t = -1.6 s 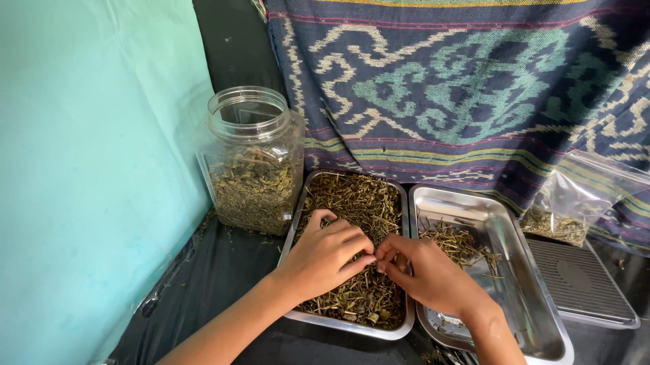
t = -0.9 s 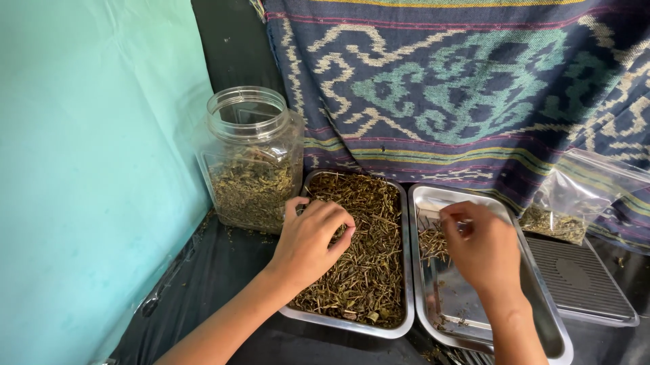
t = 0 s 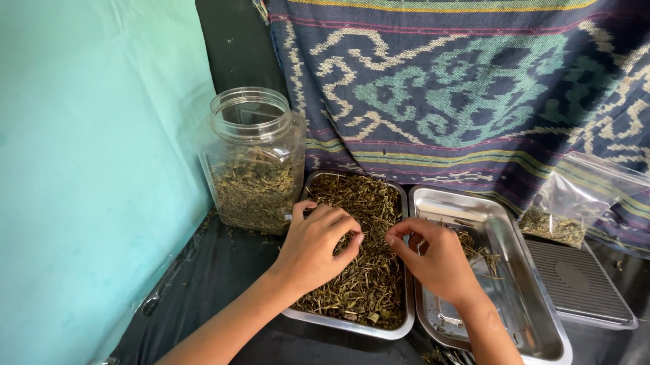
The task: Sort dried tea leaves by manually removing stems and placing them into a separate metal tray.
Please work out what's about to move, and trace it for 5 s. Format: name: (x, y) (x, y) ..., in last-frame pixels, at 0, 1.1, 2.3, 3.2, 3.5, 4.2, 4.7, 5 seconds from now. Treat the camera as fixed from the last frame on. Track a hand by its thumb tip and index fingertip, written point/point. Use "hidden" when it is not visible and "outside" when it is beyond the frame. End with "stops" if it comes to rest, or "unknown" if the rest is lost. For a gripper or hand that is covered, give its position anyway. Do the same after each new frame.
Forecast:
right hand: (387, 239)/(386, 243) (440, 227)/(440, 224) (378, 252)/(374, 234) (383, 255)/(379, 245) (369, 262)/(368, 254) (391, 238)/(386, 236) (397, 247)/(391, 241) (382, 260)/(379, 255)

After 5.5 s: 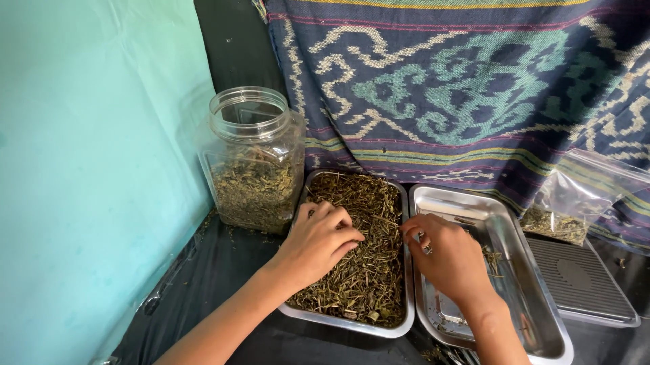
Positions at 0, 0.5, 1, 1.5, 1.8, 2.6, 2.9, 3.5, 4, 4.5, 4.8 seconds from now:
small dried tea leaf: hidden hidden hidden hidden hidden hidden (345, 233) (373, 239) (298, 111) hidden hidden
left hand: (355, 247)/(358, 239) (354, 259)/(356, 246) (360, 240)/(358, 235) (239, 112)/(246, 112) (260, 115)/(265, 115) (350, 235)/(339, 225) (347, 236)/(341, 232) (369, 246)/(367, 239) (295, 120)/(295, 114) (273, 117)/(282, 120) (355, 215)/(359, 207)
right hand: (412, 239)/(402, 232) (397, 247)/(389, 244) (398, 249)/(388, 247) (387, 253)/(383, 250) (385, 253)/(383, 250) (384, 254)/(382, 250) (385, 252)/(382, 250) (385, 238)/(383, 235) (380, 249)/(378, 249) stops

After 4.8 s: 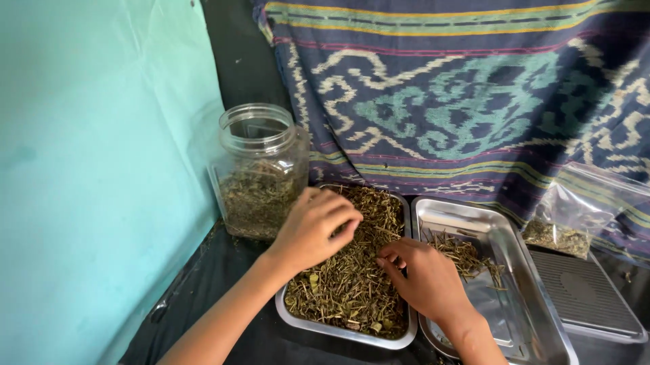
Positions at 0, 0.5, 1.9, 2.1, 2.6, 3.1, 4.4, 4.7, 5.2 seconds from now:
thin dried tea stem: hidden hidden hidden hidden hidden hidden (374, 250) (378, 245) (392, 232)
left hand: (356, 226)/(360, 218) (355, 258)/(353, 251) (362, 268)/(354, 254) (361, 260)/(357, 253) (356, 243)/(357, 239) (353, 236)/(353, 235) (369, 253)/(368, 248) stops
right hand: (381, 262)/(379, 261) (378, 270)/(376, 265) (384, 262)/(381, 255) (380, 268)/(377, 260) (382, 265)/(378, 262) (354, 292)/(350, 285) (383, 254)/(376, 247) (389, 248)/(382, 242) (411, 238)/(406, 231)

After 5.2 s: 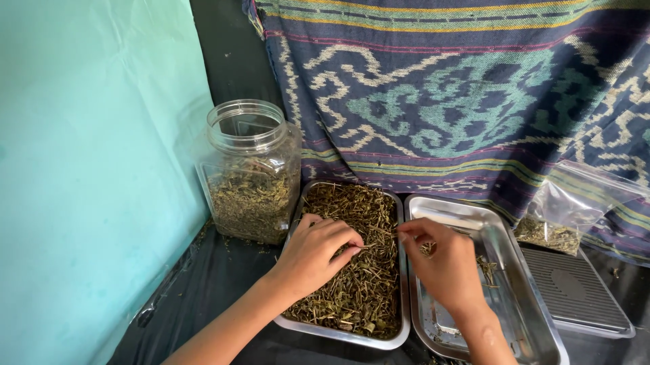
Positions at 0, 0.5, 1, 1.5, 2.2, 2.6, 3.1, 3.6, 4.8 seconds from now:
thin pale tea stem: hidden hidden hidden hidden hidden hidden (373, 262) (372, 256) (377, 247)
left hand: (359, 250)/(360, 246) (361, 255)/(365, 248) (356, 247)/(360, 237) (363, 250)/(363, 243) (350, 241)/(353, 235) (354, 242)/(357, 237) (372, 271)/(370, 254) (364, 261)/(367, 255) (364, 248)/(360, 248)
right hand: (405, 237)/(400, 230) (381, 250)/(375, 237) (441, 225)/(437, 212) (376, 254)/(370, 245) (429, 236)/(425, 232) (374, 274)/(373, 270) (372, 264)/(372, 267) (371, 260)/(369, 262) (397, 251)/(394, 247)

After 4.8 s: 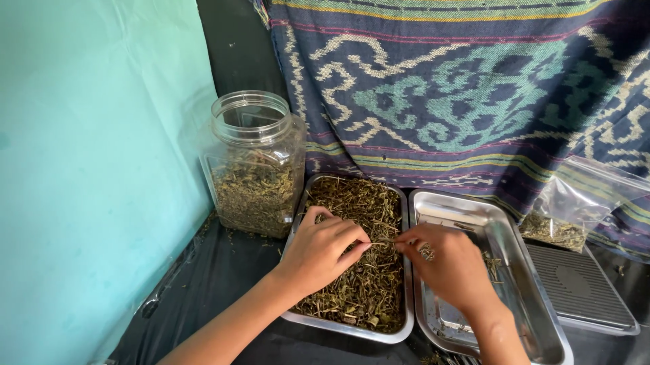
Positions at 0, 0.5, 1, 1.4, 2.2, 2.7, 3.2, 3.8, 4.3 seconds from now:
thin pale tea stem: (382, 242) (380, 244) (425, 239) hidden hidden hidden hidden hidden hidden
left hand: (368, 243)/(364, 243) (370, 244)/(367, 243) (363, 236)/(361, 236) (363, 235)/(360, 237) (362, 236)/(360, 238) (362, 240)/(362, 240) (366, 265)/(362, 260) (369, 252)/(364, 246) (364, 236)/(354, 228)
right hand: (402, 246)/(398, 242) (397, 248)/(391, 233) (432, 243)/(423, 239) (398, 266)/(394, 273) (416, 245)/(411, 241) (389, 264)/(383, 266) (417, 241)/(409, 235) (380, 250)/(378, 241) (368, 258)/(372, 251)

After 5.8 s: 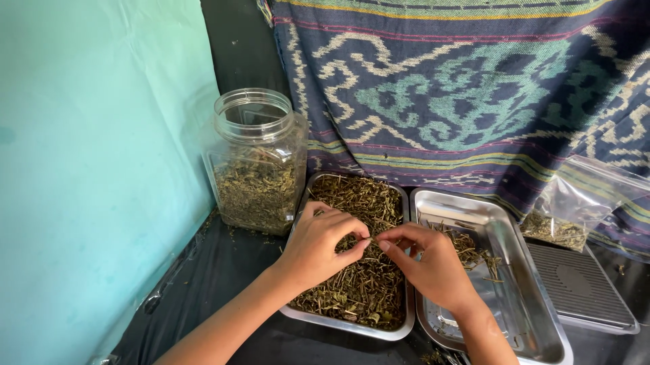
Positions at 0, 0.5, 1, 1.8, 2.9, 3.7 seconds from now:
small dried tea leaf: (373, 239) (276, 123) hidden hidden hidden hidden
small dark tea leaf: hidden hidden hidden (339, 297) (368, 233) hidden
left hand: (369, 241)/(365, 238) (272, 126)/(266, 126) (293, 122)/(292, 125) (347, 218)/(347, 220) (363, 228)/(364, 221) (316, 135)/(326, 139)
right hand: (382, 243)/(375, 241) (373, 251)/(369, 250) (372, 256)/(369, 256) (341, 296)/(337, 294) (374, 245)/(368, 237) (379, 248)/(373, 235)

